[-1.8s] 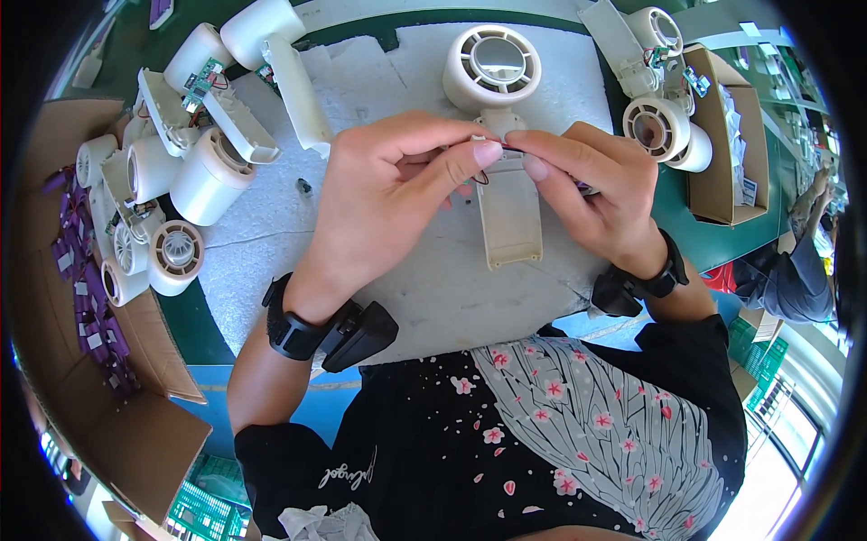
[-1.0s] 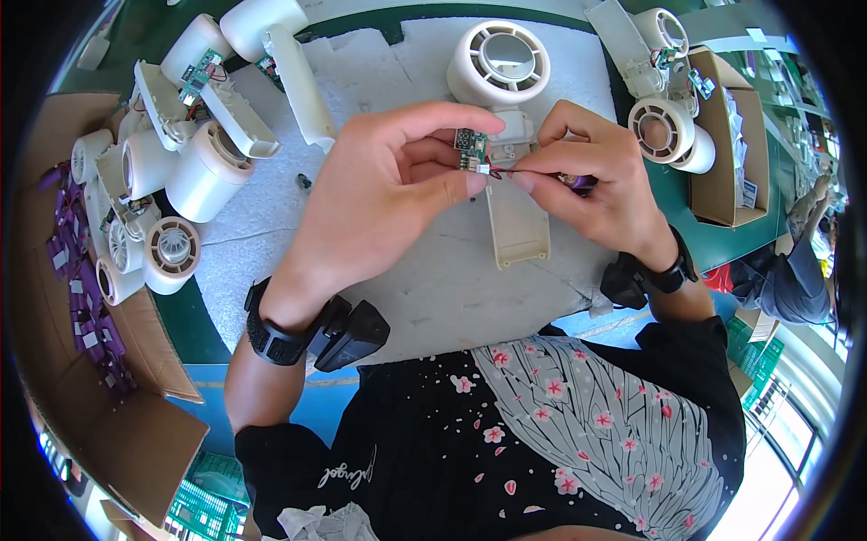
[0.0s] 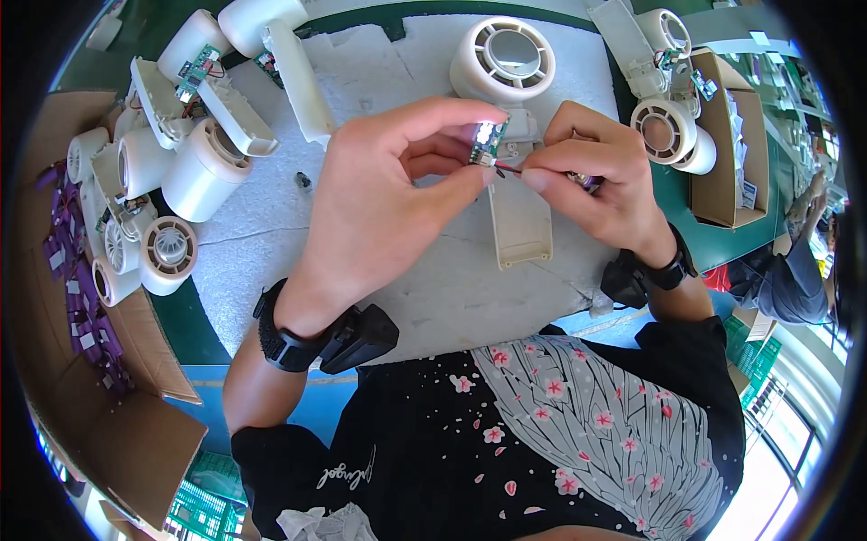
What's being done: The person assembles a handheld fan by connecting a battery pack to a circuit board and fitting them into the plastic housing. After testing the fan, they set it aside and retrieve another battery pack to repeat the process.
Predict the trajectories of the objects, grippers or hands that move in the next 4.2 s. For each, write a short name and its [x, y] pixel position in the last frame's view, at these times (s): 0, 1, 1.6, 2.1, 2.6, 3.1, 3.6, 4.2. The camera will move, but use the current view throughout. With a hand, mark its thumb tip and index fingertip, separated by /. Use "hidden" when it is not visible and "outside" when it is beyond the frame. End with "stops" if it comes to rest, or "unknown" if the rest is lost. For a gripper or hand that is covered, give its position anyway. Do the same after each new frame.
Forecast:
purple battery pack: [585, 180] [574, 168] [568, 166] [569, 165] [569, 165] [575, 169] [574, 162] [575, 191]
small green circuit board: [486, 142] [520, 137] [521, 143] [509, 134] [506, 142] [507, 148] [505, 151] [492, 148]
left hand: [482, 176]/[496, 115] [475, 166]/[501, 128] [478, 167]/[504, 132] [486, 174]/[502, 114] [477, 173]/[502, 116] [483, 169]/[502, 123] [475, 170]/[508, 139] [467, 167]/[507, 131]
right hand: [534, 183]/[527, 167] [518, 165]/[515, 111] [521, 167]/[511, 116] [524, 147]/[521, 114] [528, 154]/[522, 128] [525, 159]/[522, 132] [523, 156]/[526, 132] [549, 207]/[542, 143]

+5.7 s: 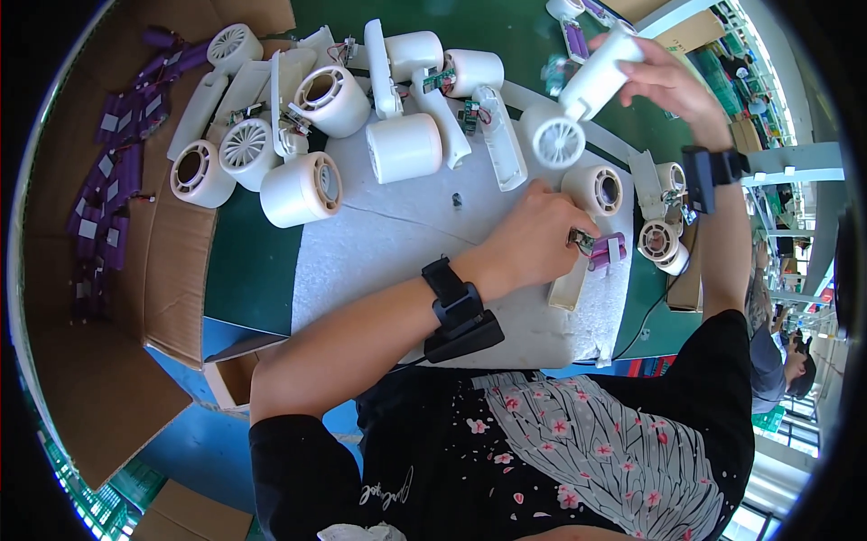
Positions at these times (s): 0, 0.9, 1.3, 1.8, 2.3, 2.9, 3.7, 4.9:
white handheld fan housing: [580, 103] [519, 124] [530, 132] stops
small green circuit board: hidden [503, 81] [522, 95] stops
right hand: [621, 63]/[591, 43] [544, 100]/[519, 47] [547, 108]/[530, 84] [572, 117]/[552, 80] [608, 270]/[608, 250] [607, 271]/[607, 262] [606, 270]/[609, 261] [726, 244]/[730, 232]

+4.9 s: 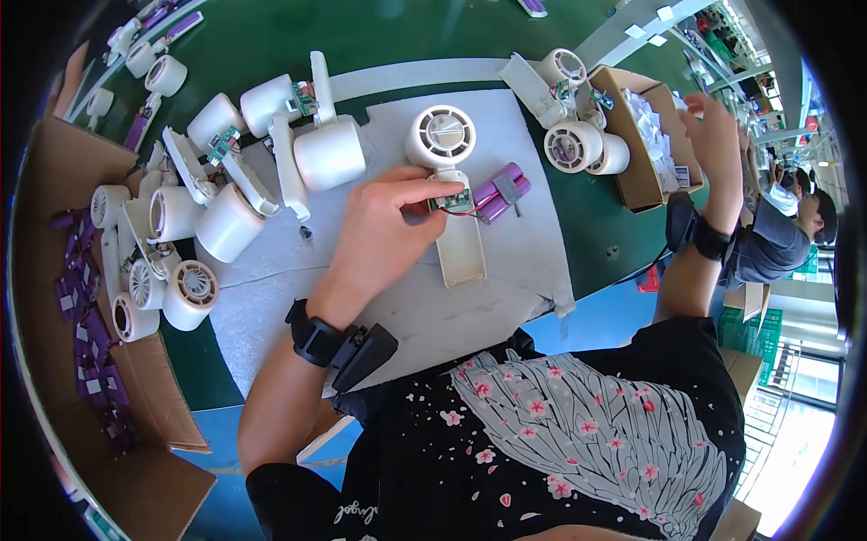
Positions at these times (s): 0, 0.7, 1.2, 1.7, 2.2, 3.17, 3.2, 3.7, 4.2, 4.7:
white handheld fan housing: [444, 165] [424, 161] [446, 147] [438, 147] [426, 154] [408, 156] [406, 155] [406, 143] [417, 163] outside
purple battery pack: [500, 192] [506, 235] [524, 220] [510, 222] [461, 243] [438, 227] [437, 226] [439, 222] [446, 240] outside
left hand: [438, 214]/[459, 184] [426, 208]/[442, 174] [424, 227]/[432, 188] [430, 221]/[436, 184] [428, 225]/[446, 186] [424, 231]/[449, 191] [426, 234]/[450, 191] [449, 251]/[447, 186] [453, 237]/[456, 178] [463, 208]/[463, 168]
right hand: [670, 105]/[668, 89] [505, 239]/[474, 209] [550, 279]/[456, 207] [538, 291]/[475, 208] [491, 305]/[455, 238] [481, 297]/[482, 259] [480, 296]/[481, 258] [471, 288]/[448, 212] [475, 275]/[450, 210] [471, 180]/[450, 139]

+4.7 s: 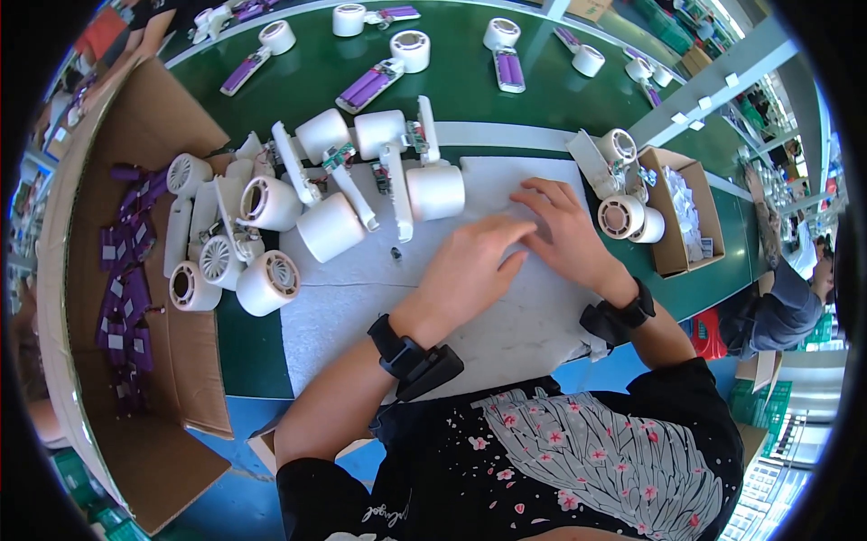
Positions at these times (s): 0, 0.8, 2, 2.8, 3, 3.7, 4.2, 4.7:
white handheld fan housing: [433, 172] [433, 172] [431, 156] [534, 195] [535, 203] [518, 194] [519, 209] [519, 209]
purple battery pack: hidden hidden [565, 220] [569, 202] [580, 197] [538, 229] [543, 257] [537, 254]
small green circuit board: [413, 135] [413, 135] [415, 133] [536, 164] [546, 197] [488, 233] [503, 240] [504, 238]
left hand: [525, 256]/[531, 223] [138, 272]/[123, 276] [448, 216]/[451, 160] [483, 251]/[528, 225] [469, 243]/[519, 226] [475, 242]/[491, 226] [483, 252]/[500, 235] [482, 254]/[501, 245]
right hand: [530, 235]/[519, 197] [521, 215]/[517, 193] [555, 222]/[518, 195] [579, 177]/[529, 186] [591, 175]/[532, 186] [526, 250]/[517, 203] [527, 264]/[525, 235] [521, 264]/[521, 233]

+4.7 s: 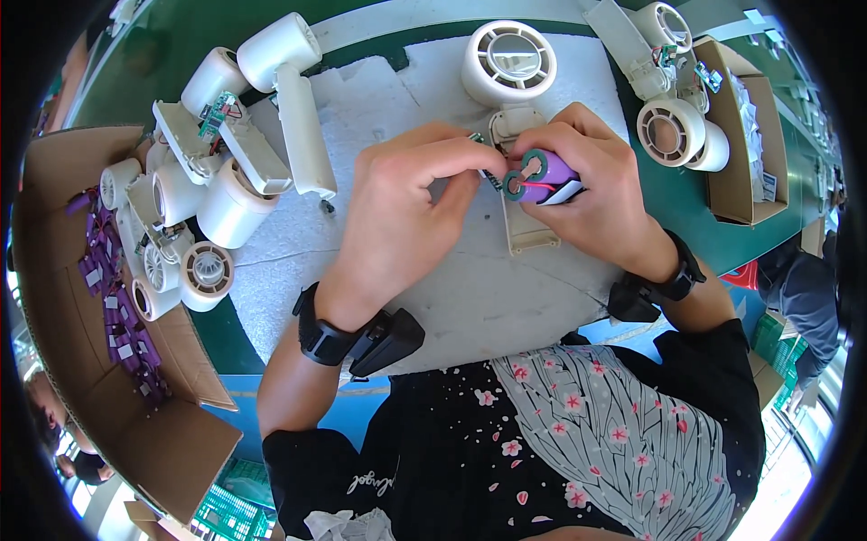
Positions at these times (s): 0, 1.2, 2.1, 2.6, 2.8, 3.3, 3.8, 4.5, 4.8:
purple battery pack: [545, 177] [581, 105] [568, 124] [566, 161] [563, 165] [585, 186] [586, 191] stops
left hand: [460, 181]/[486, 167] [485, 192]/[495, 173] [501, 177]/[506, 153] [504, 165]/[504, 155] [500, 168]/[505, 155] [507, 181]/[511, 169] [502, 189]/[506, 161] [484, 195]/[495, 133] [486, 191]/[486, 134]
right hand: [523, 188]/[517, 149] [582, 143]/[585, 44] [546, 165]/[551, 96] [534, 170]/[549, 138] [529, 178]/[539, 154] [530, 188]/[532, 167] [531, 179]/[524, 165] [533, 184]/[516, 169] [535, 182]/[513, 162]

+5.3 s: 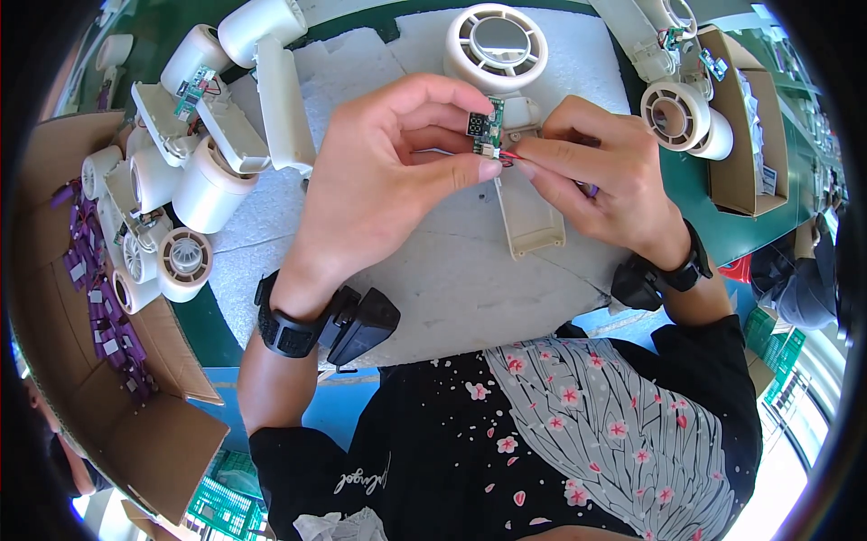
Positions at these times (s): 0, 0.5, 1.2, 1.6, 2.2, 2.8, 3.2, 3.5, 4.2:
white handheld fan housing: [504, 92] [504, 92] [504, 92] [504, 92] [506, 100] [506, 106] stops
purple battery pack: [588, 185] [584, 174] [606, 151] [589, 153] [589, 163] [590, 162] [591, 165] [586, 174] [587, 176]
small green circuit board: [486, 128] [516, 137] [550, 125] [539, 128] [512, 131] [519, 133] [517, 143] stops
left hand: [490, 172]/[487, 108] [477, 168]/[521, 109] [516, 165]/[532, 134] [509, 169]/[520, 138] [494, 168]/[498, 117] [500, 176]/[479, 172] [493, 182]/[473, 169] [497, 180]/[483, 125] [489, 178]/[483, 131]
right hand: [534, 168]/[519, 148] [535, 162]/[531, 137] [561, 140]/[563, 102] [545, 150]/[541, 106] [530, 144]/[538, 115] [537, 142]/[545, 119] [537, 153]/[539, 125] [535, 165]/[529, 138] [534, 159]/[530, 134]

